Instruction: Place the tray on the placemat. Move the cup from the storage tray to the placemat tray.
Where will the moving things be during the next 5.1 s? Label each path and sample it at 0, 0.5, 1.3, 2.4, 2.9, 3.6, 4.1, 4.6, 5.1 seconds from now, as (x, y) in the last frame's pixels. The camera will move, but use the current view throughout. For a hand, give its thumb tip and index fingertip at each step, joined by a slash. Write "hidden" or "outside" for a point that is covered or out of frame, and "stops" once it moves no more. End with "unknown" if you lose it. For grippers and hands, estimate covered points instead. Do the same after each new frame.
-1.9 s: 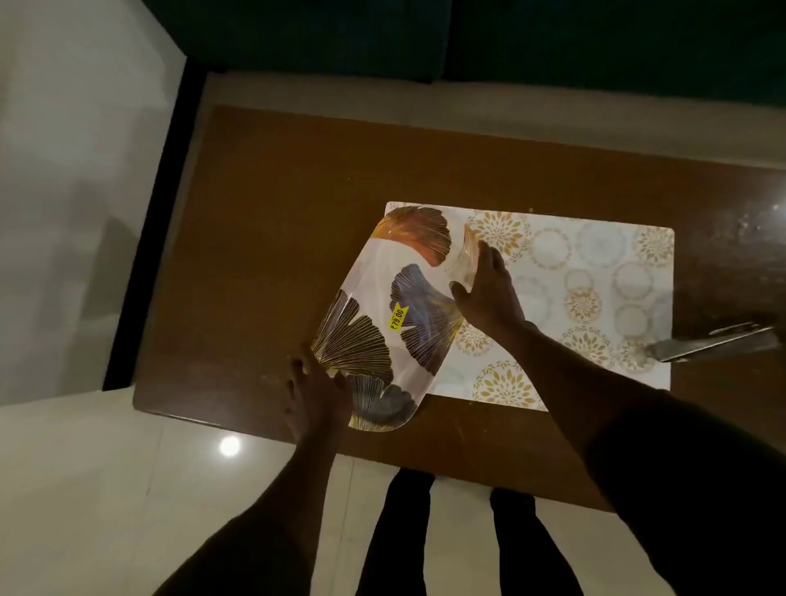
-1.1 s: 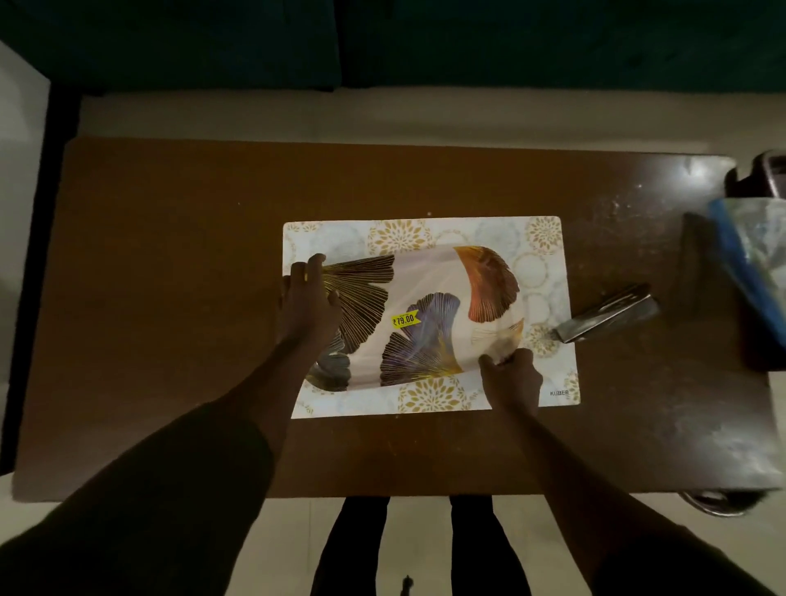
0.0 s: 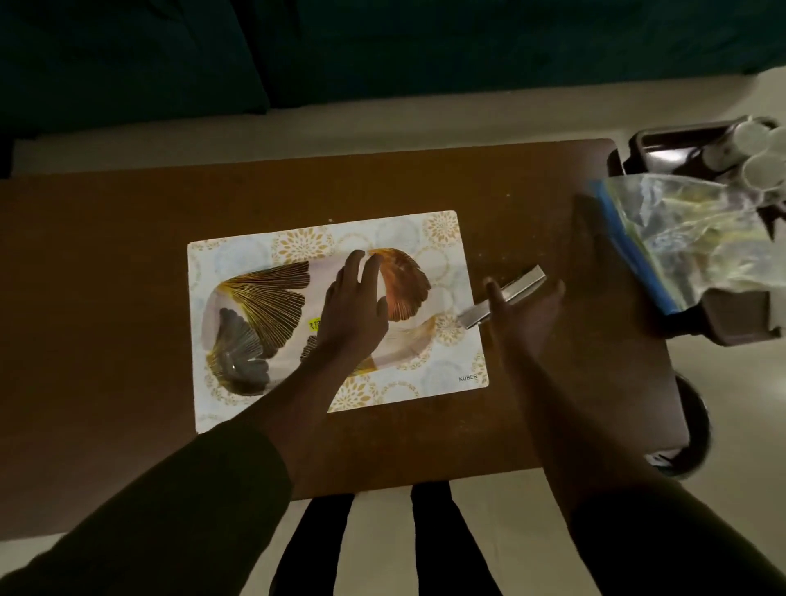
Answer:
metal napkin holder: (504, 296) (482, 296) (492, 300) stops
white cup: (761, 173) (761, 173) (761, 173) (761, 173) (770, 176) (731, 134) (462, 173) (313, 277) (305, 283)
white cup: hidden outside outside outside outside outside (516, 139) (350, 265) (343, 277)
left hand: (381, 298)/(375, 256) (440, 294)/(439, 258) (466, 251)/(447, 222) (768, 204)/(761, 164) (785, 192)/(773, 153) (750, 153)/(731, 108) (489, 185)/(452, 149) (333, 290)/(302, 262) (292, 309)/(292, 250)
right hand: (489, 279)/(558, 281) (490, 319)/(504, 272) (585, 237)/(596, 225) outside (776, 197)/outside outside (503, 163)/(527, 109) (346, 286)/(353, 240) (359, 283)/(331, 240)

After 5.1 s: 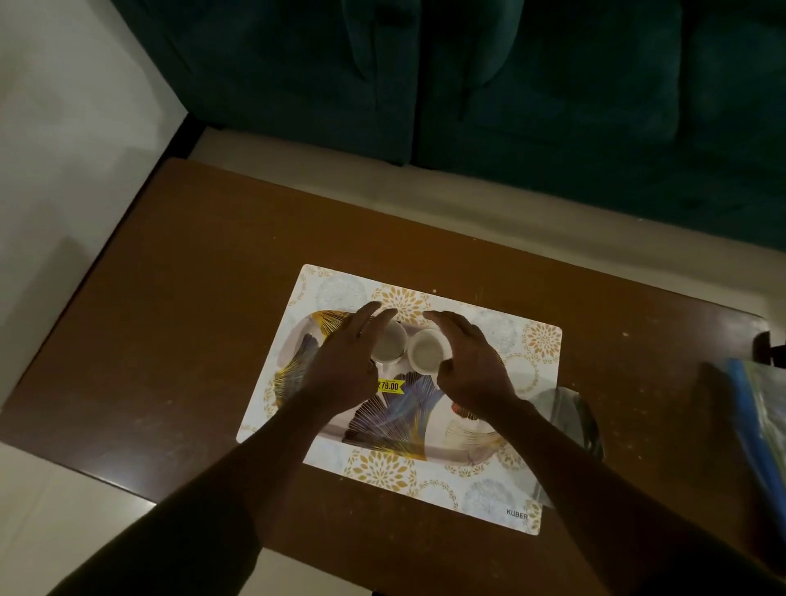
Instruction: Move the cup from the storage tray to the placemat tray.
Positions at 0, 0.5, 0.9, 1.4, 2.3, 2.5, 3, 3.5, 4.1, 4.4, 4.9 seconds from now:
white cup: (388, 343) (370, 352) (372, 358) (388, 348) (383, 343) stops
white cup: (426, 351) (441, 357) (439, 364) (425, 358) stops
left hand: (367, 362)/(390, 309) (380, 379)/(365, 326) (381, 389)/(367, 338) (392, 362)/(386, 317) (402, 326)/(376, 267) (437, 298)/(421, 253) (628, 323)/(620, 279) outside outside outside outside
right hand: (440, 365)/(429, 313) (425, 374)/(457, 339) (428, 381)/(448, 339) (409, 371)/(433, 334) (462, 312)/(490, 287) (510, 307)/(528, 283) (710, 359)/(730, 329) outside outside outside outside

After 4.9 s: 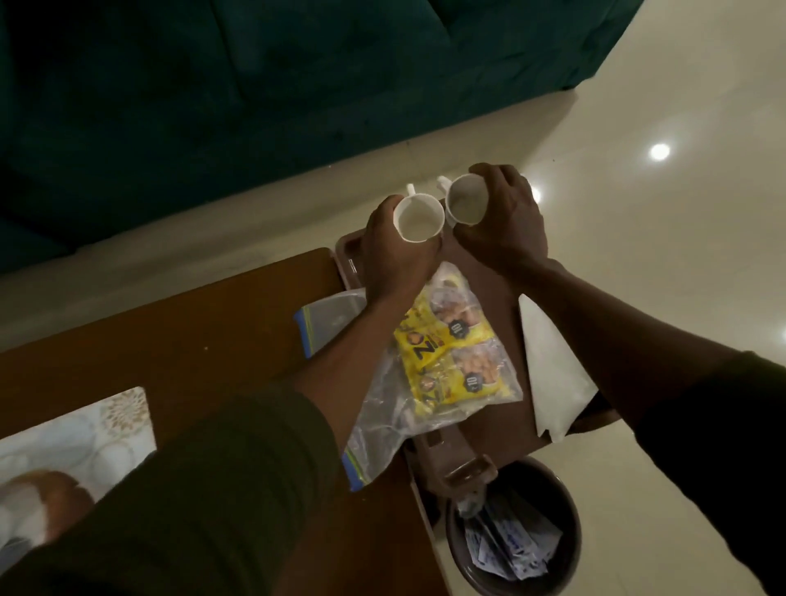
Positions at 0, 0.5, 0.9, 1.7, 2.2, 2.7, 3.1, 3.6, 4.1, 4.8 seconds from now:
white cup: (419, 217) (94, 311) outside outside outside outside outside outside stops
white cup: (467, 199) (166, 261) outside outside outside outside outside stops
left hand: (441, 226)/(408, 200) (86, 334)/(28, 303) outside outside outside outside outside outside outside (318, 394)/(298, 352)
right hand: (449, 219)/(474, 176) (144, 313)/(130, 247) outside outside outside outside outside outside outside (420, 397)/(422, 371)

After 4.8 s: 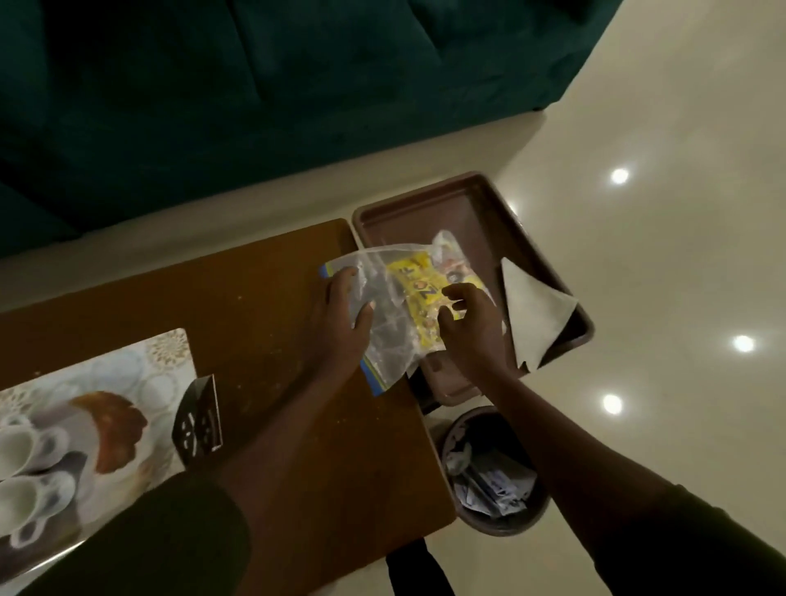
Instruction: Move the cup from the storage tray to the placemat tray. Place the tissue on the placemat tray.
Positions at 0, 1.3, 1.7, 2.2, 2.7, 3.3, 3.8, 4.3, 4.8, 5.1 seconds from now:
folded white tissue: (534, 311) (530, 306) (537, 294) (432, 316) (273, 361) (202, 389) (213, 392) (191, 400) (189, 411) (191, 411)
left hand: (369, 301)/(354, 270) (543, 336)/(525, 311) (511, 256)/(503, 257) (425, 277)/(415, 250) (238, 312)/(238, 299) (173, 375)/(169, 336) (188, 381)/(193, 343) (176, 379)/(188, 345) (168, 376)/(190, 336) (172, 380)/(204, 372)
right hand: (444, 307)/(445, 290) (542, 313)/(557, 304) (558, 298)/(558, 288) (434, 305)/(435, 296) (253, 368)/(277, 339) (177, 408)/(187, 378) (184, 440)/(206, 395) (165, 448)/(186, 427) (181, 429)/(189, 425) (170, 433)/(190, 425)

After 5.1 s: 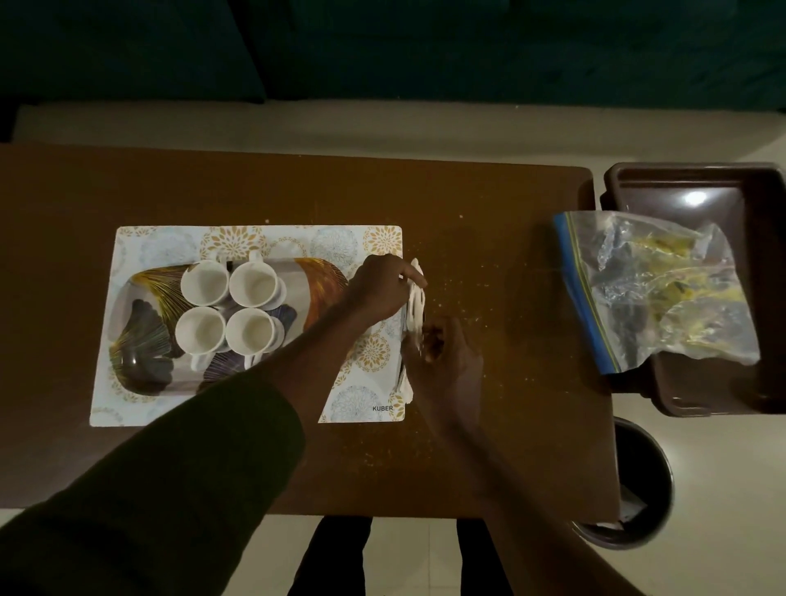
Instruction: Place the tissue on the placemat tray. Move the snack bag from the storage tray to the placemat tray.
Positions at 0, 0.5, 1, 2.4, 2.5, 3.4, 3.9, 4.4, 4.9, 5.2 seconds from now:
metal napkin holder: (408, 338) (420, 337) (426, 308) stops
clear zip bag with blue seal: (651, 290) (651, 290) (651, 290) (775, 258) outside (691, 262) (717, 263) outside (752, 306) (737, 298)
yellow ZOFF snack packet: (694, 315) (694, 315) (694, 315) outside outside (618, 308) (685, 291) (733, 314) (645, 304) outside
yellow ZOFF snack packet: (673, 258) (673, 258) (673, 258) (693, 253) (680, 238) (581, 238) (604, 238) (636, 252) (608, 269) (593, 279)
left hand: (396, 279)/(423, 283) (387, 284)/(415, 288) (392, 266)/(414, 247) (755, 208)/(783, 195) outside (707, 269)/(661, 308) (655, 207)/(655, 196) (696, 236)/(702, 222) (670, 238)/(670, 209) (666, 214)/(664, 182)
right hand: (407, 332)/(423, 332) (401, 347)/(427, 328) (430, 313)/(458, 305) outside (756, 310)/(756, 302) (717, 249)/(676, 259) (752, 262)/(754, 245) (587, 289)/(607, 299) (615, 261)/(623, 277) outside

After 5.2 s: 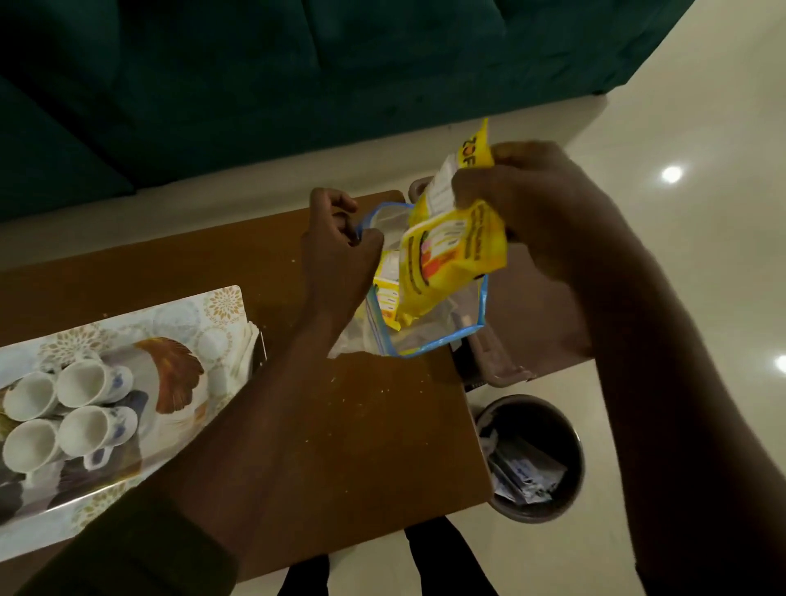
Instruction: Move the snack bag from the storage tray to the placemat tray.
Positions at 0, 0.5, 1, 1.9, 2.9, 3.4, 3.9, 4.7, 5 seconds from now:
clear zip bag with blue seal: (411, 289) (415, 272) (422, 277) (424, 276) (412, 287) (434, 265) (446, 262) (413, 209) (415, 227)
yellow ZOFF snack packet: (451, 240) (556, 311) (515, 305) stops
yellow ZOFF snack packet: (388, 289) (415, 273) (420, 274) (408, 276) (430, 244) (617, 265) (576, 302) stops
left hand: (375, 231)/(355, 208) (371, 223)/(349, 201) (373, 229)/(358, 206) (380, 229)/(369, 197) (377, 246)/(356, 216) (398, 236)/(383, 204) (408, 231)/(396, 202) (365, 195)/(350, 168) (367, 184)/(367, 187)
right hand: (448, 190)/(447, 200) (545, 266)/(551, 267) (530, 295)/(525, 276) (404, 286)/(410, 284) (430, 207)/(446, 217) (611, 223)/(622, 234) (579, 267)/(569, 273) (404, 324)/(434, 270) (422, 255)/(415, 255)

